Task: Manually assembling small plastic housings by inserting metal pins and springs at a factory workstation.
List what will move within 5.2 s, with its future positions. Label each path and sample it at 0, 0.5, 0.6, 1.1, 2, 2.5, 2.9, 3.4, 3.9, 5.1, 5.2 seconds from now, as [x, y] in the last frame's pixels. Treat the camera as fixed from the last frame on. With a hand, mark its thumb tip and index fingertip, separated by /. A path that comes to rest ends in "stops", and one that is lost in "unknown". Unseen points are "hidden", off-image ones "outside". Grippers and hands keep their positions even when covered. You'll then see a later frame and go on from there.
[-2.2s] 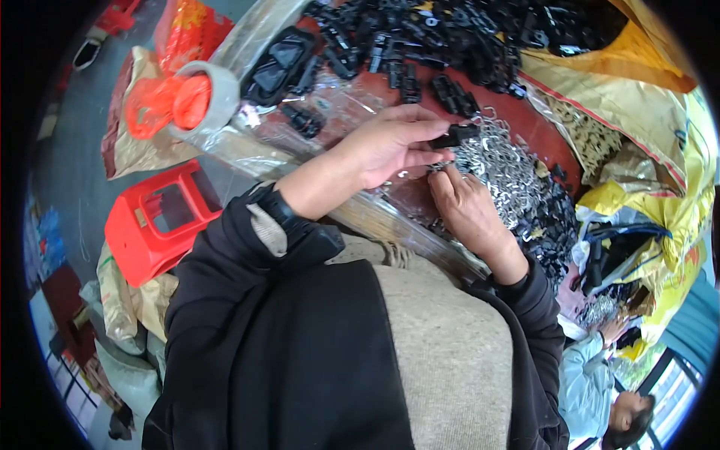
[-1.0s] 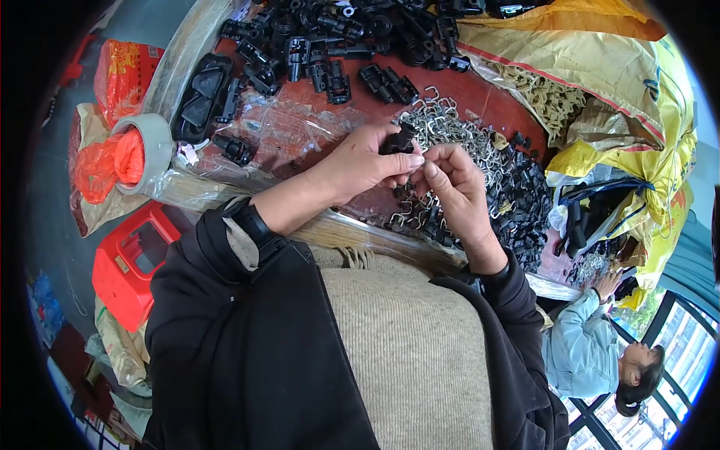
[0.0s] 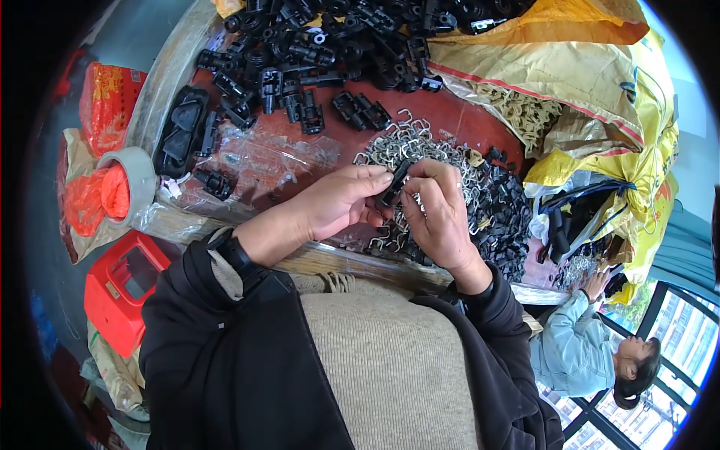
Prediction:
black plastic housing: [395, 183] [397, 191] [399, 193] [403, 198] [408, 190] [410, 192] [410, 194] [409, 188] [406, 185] [405, 197] [406, 198]
bent metal pin: hidden hidden hidden hidden [465, 192] [430, 202] [419, 205] [409, 210] hidden [407, 209] [406, 212]
left hand: [386, 174]/[403, 182] [391, 185]/[404, 193] [392, 191]/[404, 197] [396, 197]/[407, 202] [400, 190]/[409, 194] [394, 190]/[405, 191] [399, 192]/[412, 194] [392, 186]/[407, 189] [392, 185]/[406, 187] [391, 194]/[401, 199] [391, 192]/[401, 200]
right hand: [409, 195]/[412, 186] [404, 204]/[405, 195] [405, 209]/[406, 200] [454, 193]/[459, 186] [465, 198]/[468, 198] [440, 190]/[435, 196] [425, 199]/[421, 205] [420, 206]/[417, 211] [437, 198]/[433, 205] [410, 217]/[419, 215] [407, 221]/[419, 214]

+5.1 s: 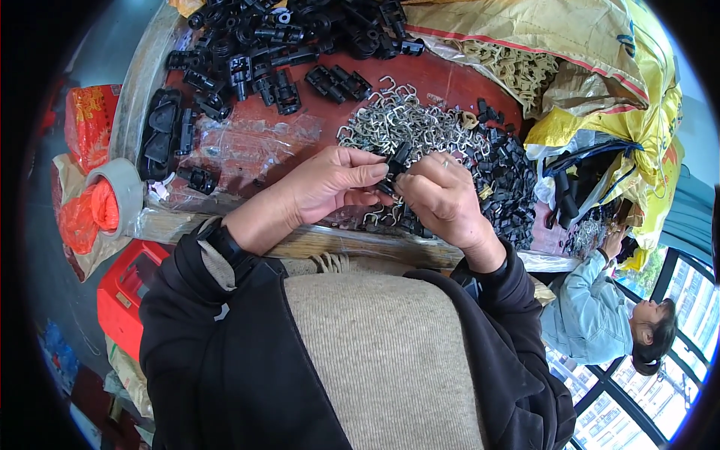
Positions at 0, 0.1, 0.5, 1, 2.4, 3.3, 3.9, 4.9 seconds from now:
black plastic housing: [395, 168] [395, 168] [397, 173] [399, 169] [399, 155] [394, 158] [384, 161] [399, 151]
beige plastic clip: [468, 119] [468, 119] [468, 119] [467, 141] [436, 166] [400, 167] [385, 173] [397, 164]
left hand: [379, 165]/[392, 170] [379, 164]/[392, 171] [386, 170]/[398, 180] [383, 166]/[396, 176] [382, 154]/[396, 155] [379, 159]/[391, 165] [384, 166]/[393, 172] [384, 155]/[397, 153]
right hand: [401, 188]/[411, 185] [399, 192]/[410, 184] [426, 172]/[434, 155] [472, 138]/[468, 132] [442, 163]/[442, 162] [411, 160]/[412, 165] [430, 148]/[434, 144] [463, 147]/[468, 136]

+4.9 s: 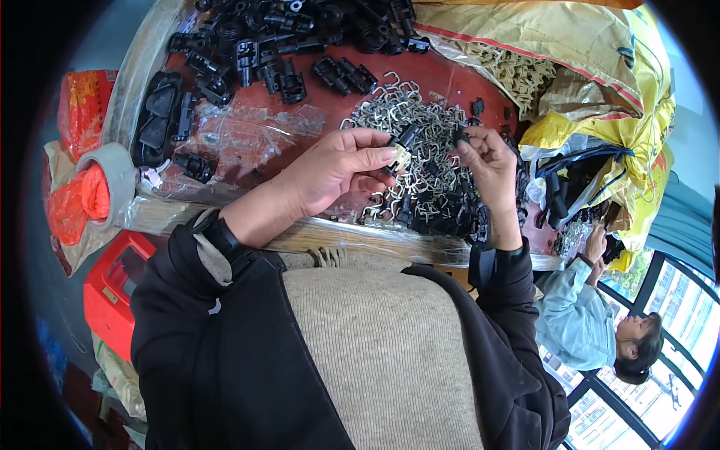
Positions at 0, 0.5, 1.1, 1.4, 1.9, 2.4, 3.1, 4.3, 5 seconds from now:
black plastic housing: [401, 146] [405, 147] [403, 164] [402, 167] [406, 170] [403, 169] [395, 172] [398, 170] [397, 178]
black cylindrical sleeve: hidden hidden hidden hidden hidden hidden hidden [566, 203] [436, 183]
beige plastic clip: [399, 159] [401, 160] [394, 168] [395, 172] [399, 174] [397, 172] [390, 177] [388, 173] [394, 177]
small black plastic button: [460, 136] [414, 164] [399, 169] [399, 168] [403, 171] [402, 167] [393, 171] [393, 171] hidden
left hand: [386, 149]/[398, 148] [391, 153]/[402, 156] [395, 171]/[402, 179] [396, 171]/[397, 186] [397, 171]/[405, 175] [397, 164]/[403, 159] [393, 171]/[403, 166] [386, 168]/[396, 165] [394, 175]/[404, 169]
right hand: [461, 145]/[466, 134] [398, 185]/[421, 148] [416, 168]/[440, 148] [491, 112]/[507, 104] [483, 144]/[488, 125] [523, 113]/[526, 103] [484, 130]/[482, 108] [574, 207]/[572, 199] [418, 204]/[429, 160]

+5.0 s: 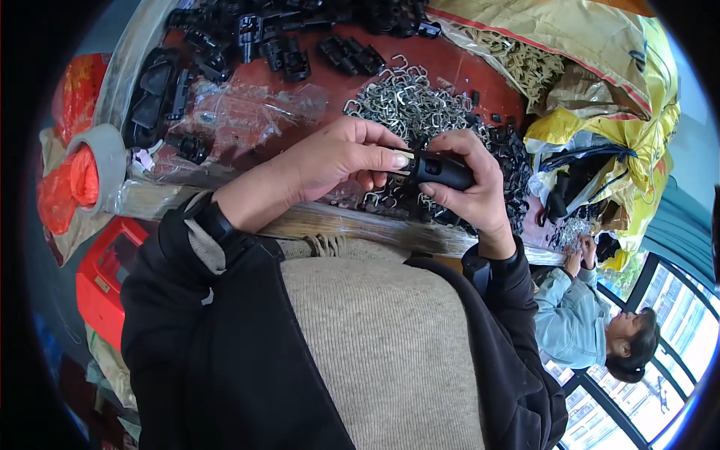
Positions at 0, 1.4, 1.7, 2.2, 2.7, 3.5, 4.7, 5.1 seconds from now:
black plastic housing: [339, 56] [339, 56] [339, 56] [346, 58] [358, 77] hidden [377, 117] [395, 124]
black plastic housing: [364, 56] [364, 56] [364, 56] [364, 56] [378, 65] [373, 94] [381, 66] [381, 66]
black cylindrical sleeve: [443, 171] [422, 191] [510, 229] hidden hidden hidden hidden hidden
left hand: [401, 160]/[409, 155] [396, 179]/[402, 150] [387, 142]/[402, 115] [357, 74]/[360, 46] [358, 87]/[370, 63] [374, 68]/[390, 65] [388, 114]/[406, 107] [383, 116]/[402, 112]
right hand: [423, 192]/[437, 148] [442, 233]/[392, 170] [521, 229]/[507, 201] [513, 274]/[519, 270] [391, 178]/[390, 171] [380, 179]/[382, 169] [379, 174]/[382, 170] [382, 170]/[383, 165]

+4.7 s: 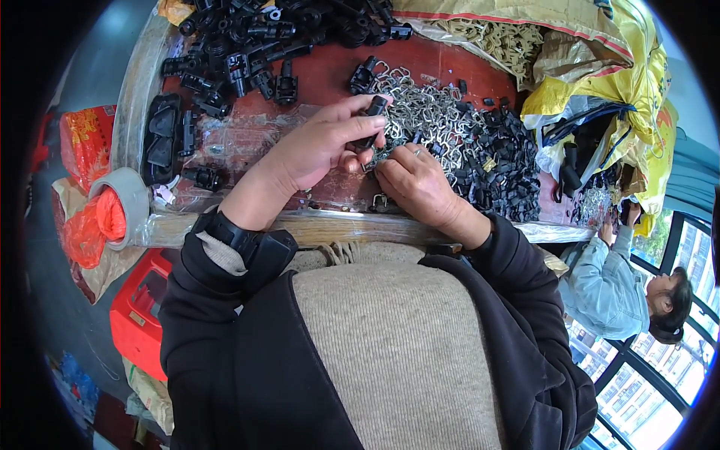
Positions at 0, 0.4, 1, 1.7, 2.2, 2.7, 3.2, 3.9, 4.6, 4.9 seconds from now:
black plastic housing: [369, 123] [387, 126] [396, 137] [393, 140] [394, 143] [395, 140] [383, 116] [375, 96] [396, 127] [398, 132]
bent metal pin: hidden hidden hidden hidden hidden hidden hidden [439, 142] [432, 135] [417, 136]
small metal spring: [376, 161] [384, 153] [395, 149] hidden hidden hidden hidden hidden hidden hidden
left hand: [377, 117]/[394, 108] [373, 120]/[392, 114] [380, 132]/[397, 137] [385, 142]/[400, 148] [384, 143]/[398, 148] [379, 140]/[393, 146] [363, 113]/[385, 119] [351, 96]/[374, 101] [380, 126]/[398, 125] [380, 131]/[399, 129]
right hand: [385, 176]/[386, 172] [387, 172]/[386, 167] [403, 152]/[407, 147] [397, 154]/[397, 150] [396, 158]/[399, 153] [406, 153]/[409, 148] [386, 186]/[397, 180] [442, 147]/[447, 146] [440, 138]/[435, 145] [428, 138]/[423, 141]

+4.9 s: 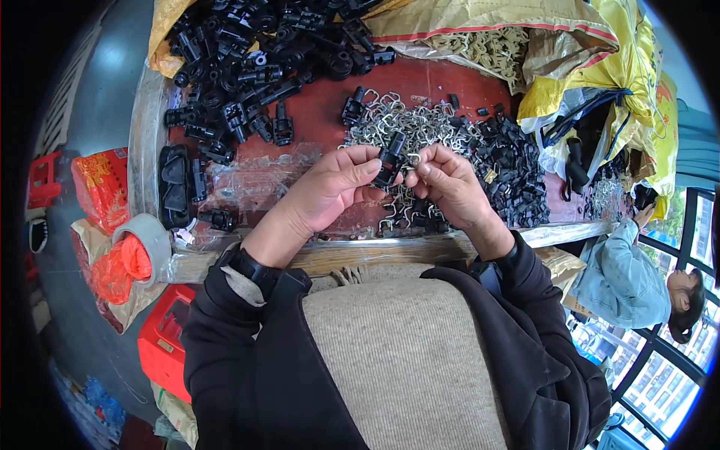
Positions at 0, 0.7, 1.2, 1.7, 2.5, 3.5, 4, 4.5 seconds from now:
black plastic housing: [390, 161] [387, 149] [398, 175] [391, 161] stops
left hand: [374, 162]/[393, 156] [370, 157]/[389, 148] [379, 172]/[401, 173] [371, 158]/[393, 159] [375, 164]/[390, 167] [379, 165]/[395, 171] [380, 164]/[395, 178] [386, 173]/[398, 175]
right hand: [423, 161]/[419, 164] [411, 159]/[399, 170] [407, 170]/[398, 184] [409, 170]/[411, 163] [402, 169]/[407, 168] [402, 181]/[409, 178] [402, 185]/[407, 180] [418, 194]/[431, 179]

